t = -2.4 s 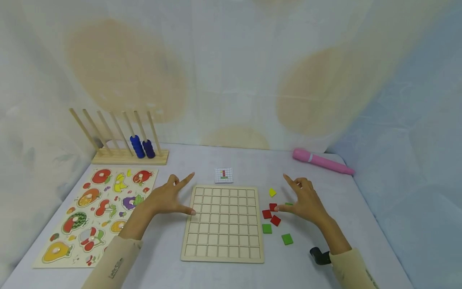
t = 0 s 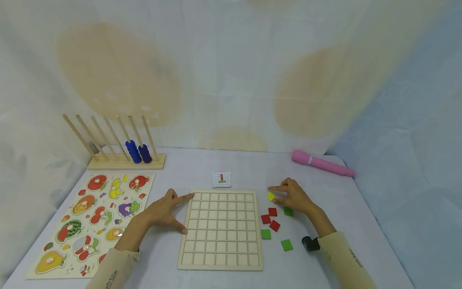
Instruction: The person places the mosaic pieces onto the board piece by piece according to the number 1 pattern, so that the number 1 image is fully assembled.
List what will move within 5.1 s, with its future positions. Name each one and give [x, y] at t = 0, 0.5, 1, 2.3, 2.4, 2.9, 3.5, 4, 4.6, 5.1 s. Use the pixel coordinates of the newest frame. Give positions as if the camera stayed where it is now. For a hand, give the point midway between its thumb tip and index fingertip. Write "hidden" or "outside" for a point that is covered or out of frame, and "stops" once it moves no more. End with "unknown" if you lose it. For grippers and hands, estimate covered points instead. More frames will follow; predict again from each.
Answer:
yellow square tile: [271, 197] [272, 198] [270, 197] [238, 203] [235, 204] [223, 203] [215, 204] stops
right hand: [273, 195] [274, 198] [273, 199] [240, 205] [238, 205] [226, 205] [218, 205] [216, 205] [218, 205] [235, 204]

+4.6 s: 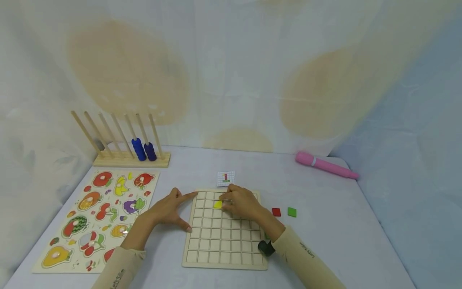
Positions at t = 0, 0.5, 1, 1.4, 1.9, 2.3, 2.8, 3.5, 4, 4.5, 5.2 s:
red square tile: [276, 212] [276, 212] [276, 212] [276, 212] [276, 212] [277, 212] [278, 213] [268, 210] [252, 207] [236, 204] [228, 204]
right hand: [222, 204] [239, 203] [261, 206] [272, 209] [278, 213] [278, 214] [279, 215] [268, 212] [253, 209] [238, 206] [230, 205]

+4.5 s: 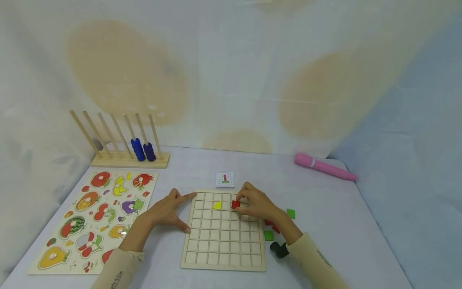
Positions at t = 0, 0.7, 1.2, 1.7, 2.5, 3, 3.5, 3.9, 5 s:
red square tile: [235, 205] [227, 205] stops
red square tile: [269, 222] [269, 222] [269, 222] [269, 222] [269, 222] [269, 220] [269, 220] [267, 218] [245, 215]
right hand: [237, 207] [229, 206] [227, 206] [244, 209] [266, 218] [269, 220] [270, 222] [269, 220] [246, 218]

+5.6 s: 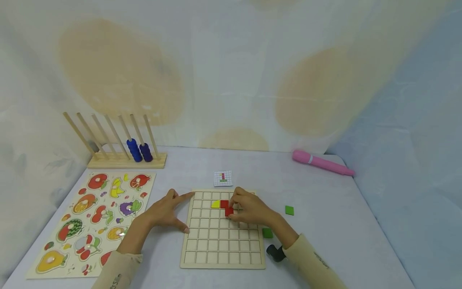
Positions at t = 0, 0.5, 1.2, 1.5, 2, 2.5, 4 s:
right hand: [230, 214] [226, 213] [226, 214] [231, 214] [246, 216] [261, 216] [278, 225]

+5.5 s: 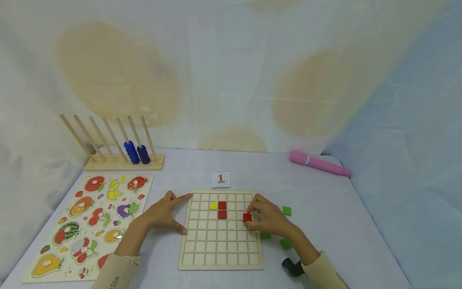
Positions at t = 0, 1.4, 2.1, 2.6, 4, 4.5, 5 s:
red square tile: [247, 217] [222, 224] stops
right hand: [248, 220] [224, 225] [228, 224] [250, 217] [285, 213] [287, 216] [281, 218]

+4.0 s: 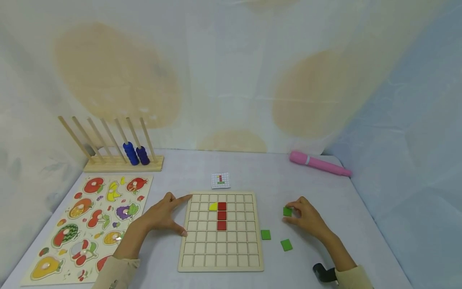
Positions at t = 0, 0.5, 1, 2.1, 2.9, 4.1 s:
green square tile: [287, 212] [287, 214] [281, 216] [264, 218] [239, 225] [212, 235]
right hand: [286, 214] [287, 217] [281, 218] [263, 220] [238, 227] [211, 237]

